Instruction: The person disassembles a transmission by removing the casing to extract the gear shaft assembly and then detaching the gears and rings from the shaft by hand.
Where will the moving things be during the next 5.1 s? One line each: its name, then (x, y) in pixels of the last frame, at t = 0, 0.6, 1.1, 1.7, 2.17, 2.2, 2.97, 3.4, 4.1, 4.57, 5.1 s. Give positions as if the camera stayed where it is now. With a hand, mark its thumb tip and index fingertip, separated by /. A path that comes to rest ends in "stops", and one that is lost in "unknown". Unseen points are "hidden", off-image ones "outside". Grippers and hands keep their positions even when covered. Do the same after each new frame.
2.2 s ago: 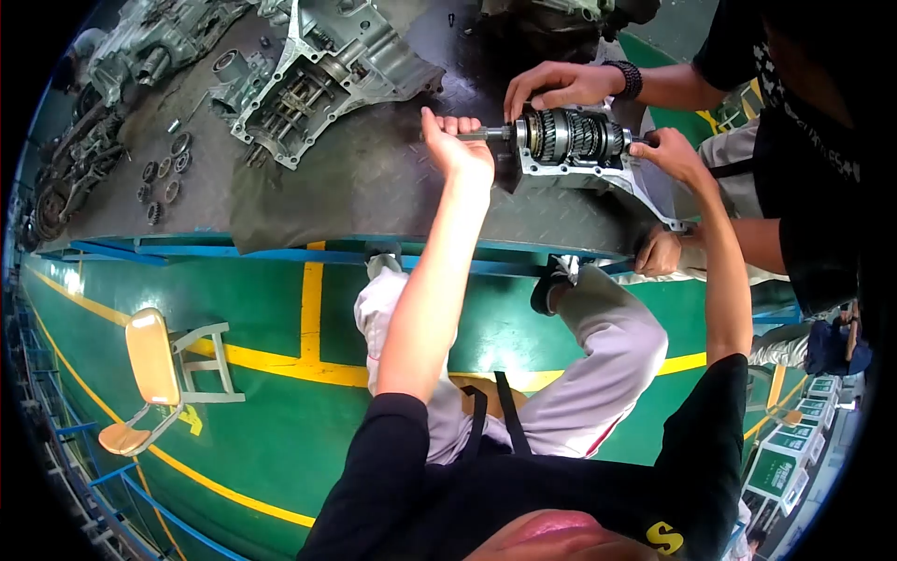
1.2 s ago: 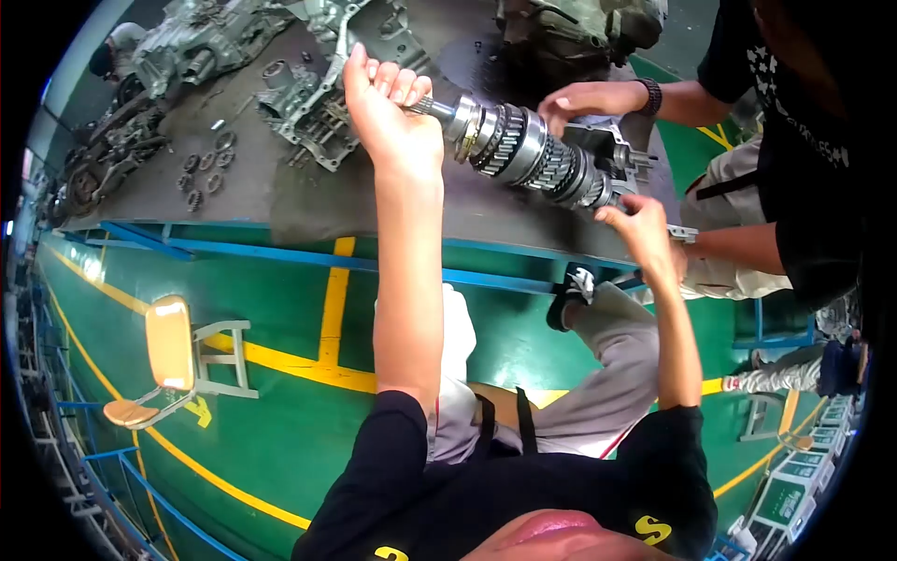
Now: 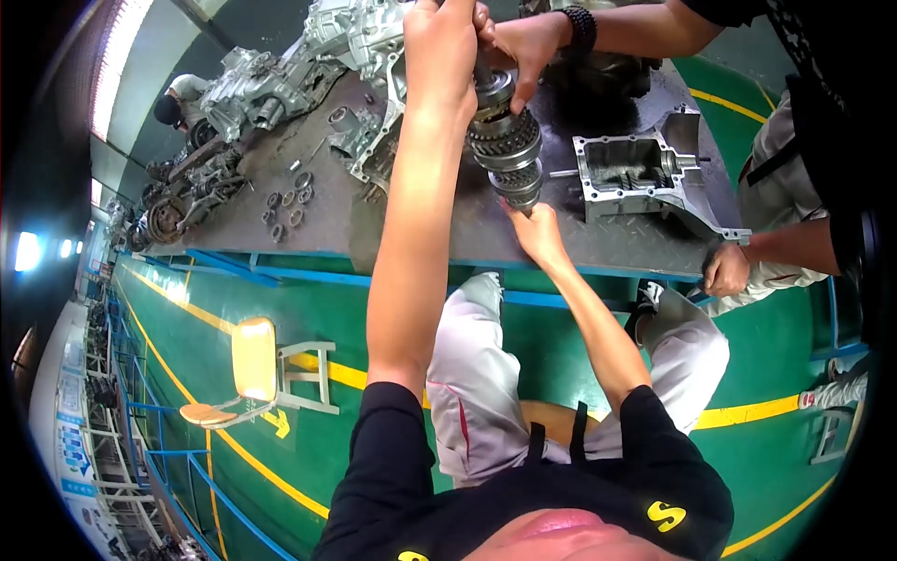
splined gear shaft assembly: (505, 137) (504, 148) (509, 155) (545, 142) (524, 149) (523, 150) (488, 167) stops
small helical gear: (503, 129) (498, 131) (503, 139) (543, 127) (547, 185) (547, 189) (549, 257) (563, 158) (536, 245) (551, 240) (553, 257)
internally toothed synchronizer sleeve ring: (507, 151) hidden hidden hidden (523, 151) (522, 152) (486, 156) (491, 157) (487, 153) (486, 152) (493, 156)
left hand: outside/(475, 5) (526, 172)/(478, 124) (542, 167)/(499, 127) (582, 174)/(530, 124) (559, 174)/(503, 123) (558, 175)/(502, 124) (519, 177)/(468, 130) stops
right hand: (506, 206)/(514, 214) (503, 205)/(513, 216) (534, 220)/(563, 187) (515, 143)/(553, 88) outside outside (545, 273)/(543, 233) (564, 143)/(574, 134) (538, 265)/(535, 227) (540, 227)/(544, 214) (556, 221)/(547, 243)

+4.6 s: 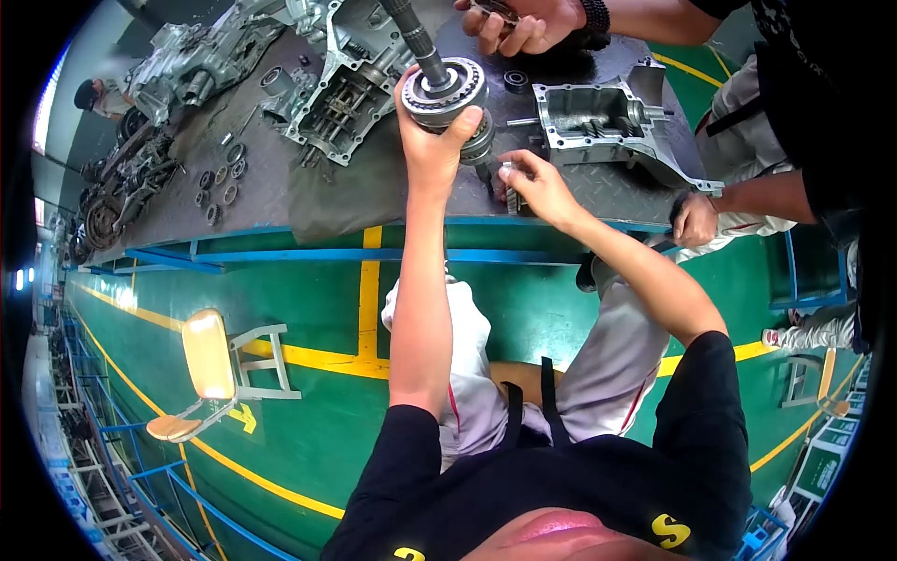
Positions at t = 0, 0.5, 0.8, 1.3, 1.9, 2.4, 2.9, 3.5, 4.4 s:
splined gear shaft assembly: (448, 101) (454, 104) (456, 98) (460, 104) (488, 87) (491, 97) (503, 99) stops
internally toothed synchronizer sleeve ring: (444, 91) (453, 94) (454, 90) (460, 98) (485, 88) (494, 73) (506, 74) (502, 62) hidden
left hand: (483, 110)/(422, 68) (489, 115)/(429, 66) (494, 112)/(433, 62) (505, 123)/(453, 69) (521, 127)/(482, 76) (530, 122)/(484, 82) (536, 123)/(493, 84) (540, 129)/(489, 83) (535, 120)/(480, 77)
right hand: (500, 175)/(503, 162) (520, 168)/(508, 192) (502, 199)/(505, 153) (513, 198)/(500, 161) (461, 121)/(478, 58) (483, 81)/(476, 44) (495, 86)/(497, 39) (484, 89)/(485, 34) unknown

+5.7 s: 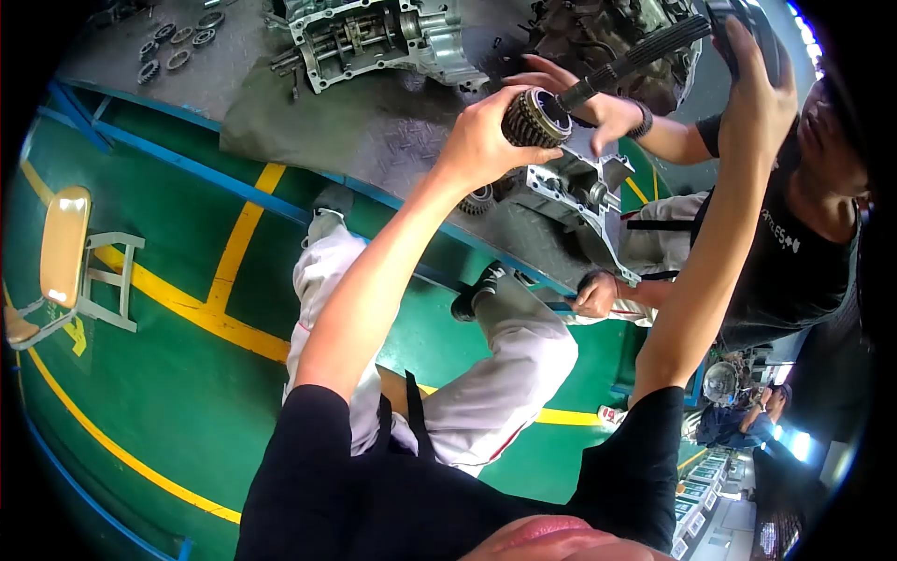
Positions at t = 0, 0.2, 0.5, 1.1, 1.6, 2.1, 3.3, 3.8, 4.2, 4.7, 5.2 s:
splined gear shaft assembly: (538, 118) (538, 117) (533, 112) (531, 118) (527, 118) (538, 114) (532, 118) (539, 117) (541, 115) (548, 122) (557, 128)
internally toothed synchronizer sleeve ring: (746, 35) (702, 26) (582, 72) (556, 108) (555, 108) (575, 92) (565, 96) (579, 96) (574, 95) (581, 102) (594, 109)
left hand: (558, 157)/(535, 93) (556, 152)/(531, 92) (557, 151)/(529, 89) (553, 154)/(537, 99) (552, 152)/(533, 101) (554, 152)/(529, 92) (550, 148)/(534, 93) (551, 153)/(534, 94) (561, 154)/(537, 95) (561, 162)/(541, 109) (565, 161)/(554, 113)
right hand: (735, 30)/(743, 21) (679, 15)/(697, 7) (555, 80)/(587, 45) (544, 126)/(563, 73) (539, 122)/(556, 85) (557, 100)/(578, 67) (548, 122)/(569, 90) (552, 118)/(587, 79) (562, 109)/(579, 77) (570, 122)/(580, 74) (585, 128)/(598, 80)

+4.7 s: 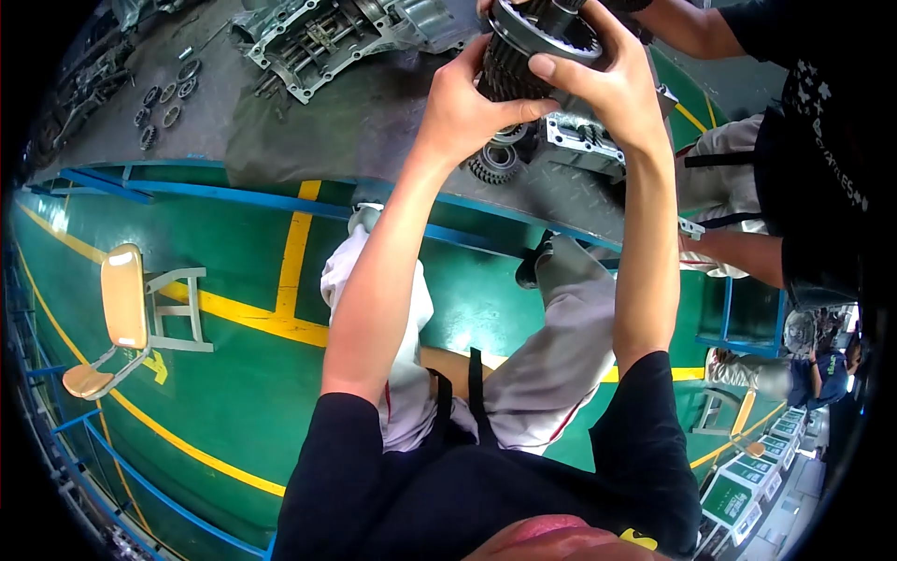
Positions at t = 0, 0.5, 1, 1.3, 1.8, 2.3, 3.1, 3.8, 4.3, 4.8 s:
splined gear shaft assembly: (521, 67) (539, 71) (535, 72) (513, 67) (497, 43) (504, 44) (513, 51) (522, 57) (526, 64) (545, 74)
internally toothed synchronizer sleeve ring: (545, 31) (571, 35) (561, 41) (535, 35) (505, 31) (524, 37) (526, 42) (530, 45) (528, 56) (547, 56)
left hand: (556, 110)/(518, 53) (566, 107)/(538, 53) (558, 117)/(534, 56) (537, 114)/(516, 51) (511, 105)/(488, 52) (515, 109)/(484, 51) (523, 128)/(505, 60) (528, 137)/(512, 59) (526, 121)/(506, 58) (537, 147)/(527, 66)
right hand: (530, 61)/outside (558, 61)/outside (560, 81)/outside (524, 82)/outside (496, 77)/outside (495, 82)/(564, 22) (529, 94)/(552, 5) (545, 99)/(550, 5) (497, 107)/outside (543, 104)/(560, 8)

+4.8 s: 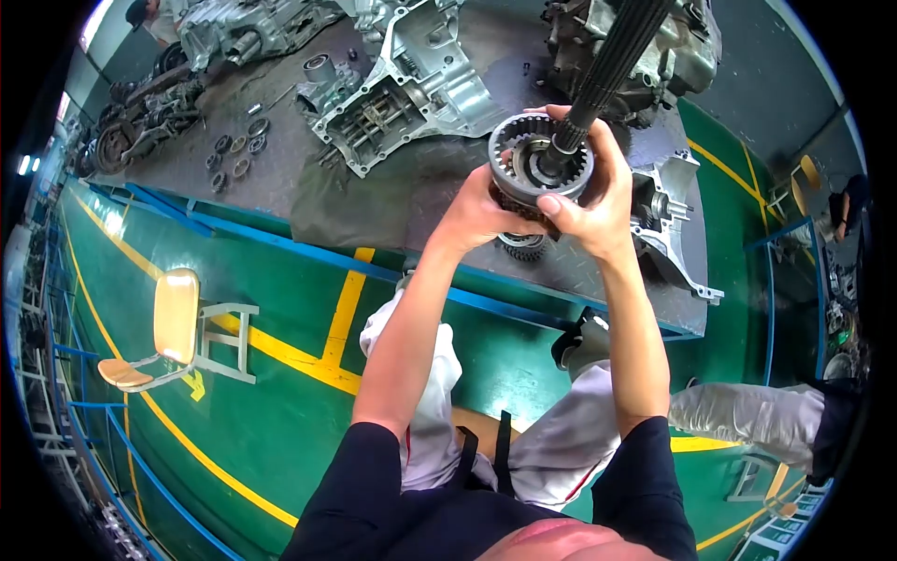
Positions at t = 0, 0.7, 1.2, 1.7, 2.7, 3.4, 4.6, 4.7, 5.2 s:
splined gear shaft assembly: (547, 168) (537, 165) (535, 156) (537, 162) (538, 163) (529, 157) (527, 150) stops
internally toothed synchronizer sleeve ring: (540, 157) (537, 158) (535, 150) (534, 154) (536, 156) (530, 150) (525, 144) (524, 145) (532, 141)
left hand: (546, 231)/(539, 157) (536, 235)/(531, 160) (537, 227)/(530, 156) (537, 223)/(527, 156) (538, 234)/(531, 159) (535, 228)/(525, 155) (534, 216)/(523, 152) (534, 210)/(523, 149) (538, 218)/(530, 151)
right hand: (532, 201)/(554, 108) (534, 201)/(552, 106) (534, 192)/(553, 109) (515, 194)/(559, 125) (538, 196)/(568, 96) (525, 196)/(563, 105) (529, 182)/(543, 98) (515, 192)/(543, 94) (509, 171)/(548, 101)

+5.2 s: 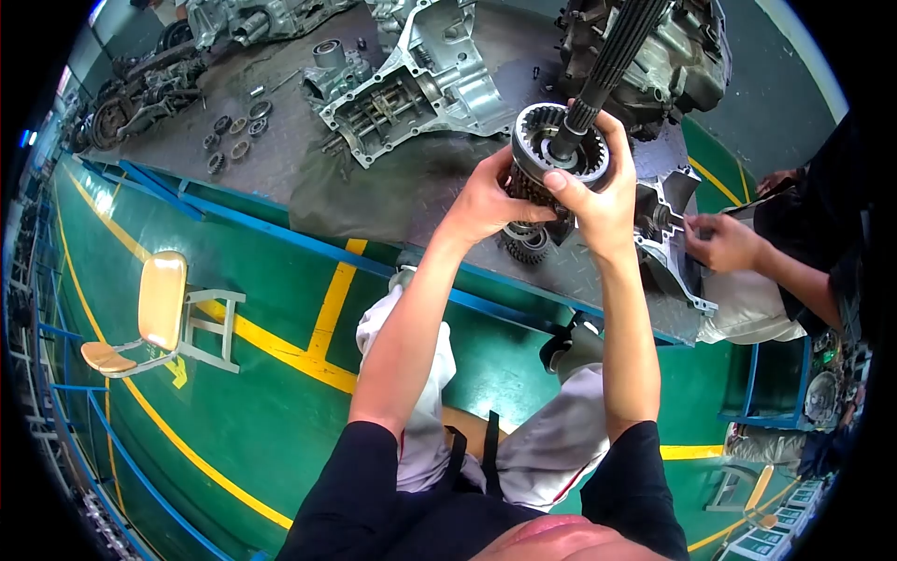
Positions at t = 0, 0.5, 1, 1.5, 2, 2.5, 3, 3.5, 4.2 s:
splined gear shaft assembly: (555, 154) (563, 158) (553, 149) (543, 165) (539, 204) (547, 179) (557, 154) (573, 167) (569, 156)
internally toothed synchronizer sleeve ring: (559, 146) (566, 148) (557, 139) (559, 138) (571, 161) (569, 141) (596, 104) (610, 79) (610, 75)
left hand: (552, 222)/(547, 155) (554, 226)/(549, 159) (553, 213)/(543, 153) (556, 199)/(542, 145) (476, 143)/(499, 152) (562, 205)/(544, 137) (594, 185)/(567, 116) (604, 202)/(572, 126) (610, 188)/(564, 114)
right hand: (537, 174)/(576, 109) (531, 171)/(590, 120) (544, 169)/(572, 102) (530, 168)/(576, 103) (537, 169)/(589, 110) (539, 172)/(589, 110) (575, 137)/(607, 69) (591, 115)/(616, 55) (585, 104)/(612, 44)

